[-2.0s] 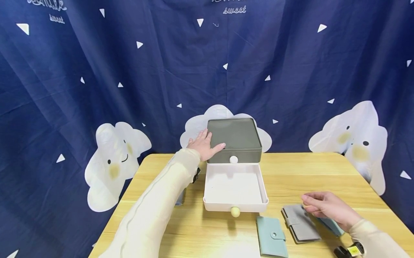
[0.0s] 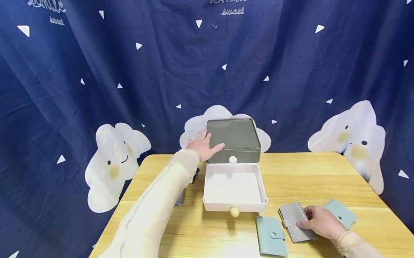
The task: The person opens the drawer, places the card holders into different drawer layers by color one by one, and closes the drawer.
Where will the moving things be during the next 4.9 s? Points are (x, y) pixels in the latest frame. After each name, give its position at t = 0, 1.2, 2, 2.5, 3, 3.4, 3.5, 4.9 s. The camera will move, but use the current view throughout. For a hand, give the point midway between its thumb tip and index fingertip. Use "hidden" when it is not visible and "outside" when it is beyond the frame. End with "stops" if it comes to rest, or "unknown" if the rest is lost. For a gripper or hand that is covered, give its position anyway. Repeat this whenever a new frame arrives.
gray card holder with strap: (298, 221) (298, 212) (291, 190) (271, 183) (254, 182) (242, 181) (239, 181) (218, 181)
right hand: (298, 220) (302, 210) (297, 187) (276, 179) (258, 178) (247, 177) (244, 176) (221, 179)

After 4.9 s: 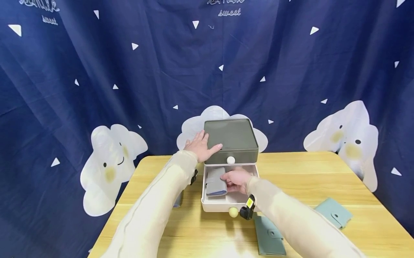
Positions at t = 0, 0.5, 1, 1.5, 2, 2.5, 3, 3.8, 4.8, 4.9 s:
right hand: (219, 179) (219, 179) (220, 179) (229, 178) (247, 159) (249, 140) (242, 137) stops

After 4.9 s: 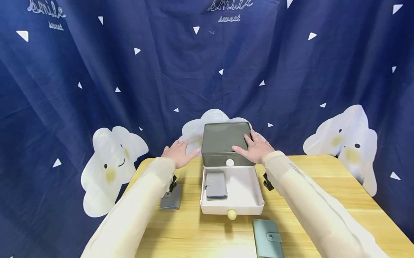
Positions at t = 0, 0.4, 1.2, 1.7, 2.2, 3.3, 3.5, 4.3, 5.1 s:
gray card holder with snap button: (171, 198) (171, 198) (171, 198) (172, 198) (171, 198) (174, 196) (176, 196) (176, 189) (191, 185)
left hand: (192, 145) (177, 156) (163, 183) (167, 191) (166, 192) (169, 196) (171, 197) (170, 188) (179, 181)

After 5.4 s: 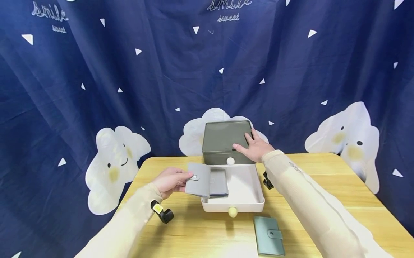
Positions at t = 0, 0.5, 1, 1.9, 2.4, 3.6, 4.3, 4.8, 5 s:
gray card holder with snap button: (198, 180) (220, 181) (235, 181) (247, 180) (249, 180) stops
left hand: (192, 178) (214, 179) (228, 179) (239, 181) (240, 179) (236, 182) (229, 172) (220, 187) (222, 195)

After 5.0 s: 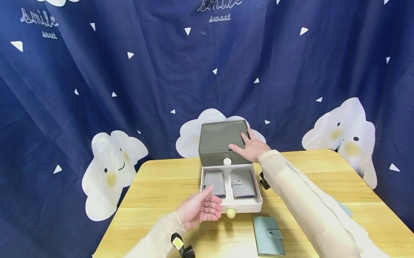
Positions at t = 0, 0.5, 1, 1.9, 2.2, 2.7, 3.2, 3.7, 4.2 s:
white drawer with yellow knob: (230, 190) (230, 190) (230, 190) (230, 190) (230, 188) (231, 184) (230, 180) (229, 177) (228, 174)
left hand: (217, 196) (227, 217) (231, 220) (233, 217) (233, 214) (235, 206) (233, 196) (232, 187) (231, 181)

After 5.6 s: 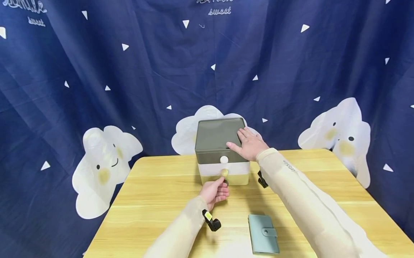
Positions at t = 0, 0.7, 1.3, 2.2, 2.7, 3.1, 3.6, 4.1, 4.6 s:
yellow drawer with gray knob: (226, 180) (226, 180) (225, 180) (226, 184) (228, 189) (228, 192) stops
left hand: (225, 183) (225, 186) (226, 185) (228, 193) (229, 203) (230, 211) (230, 217) stops

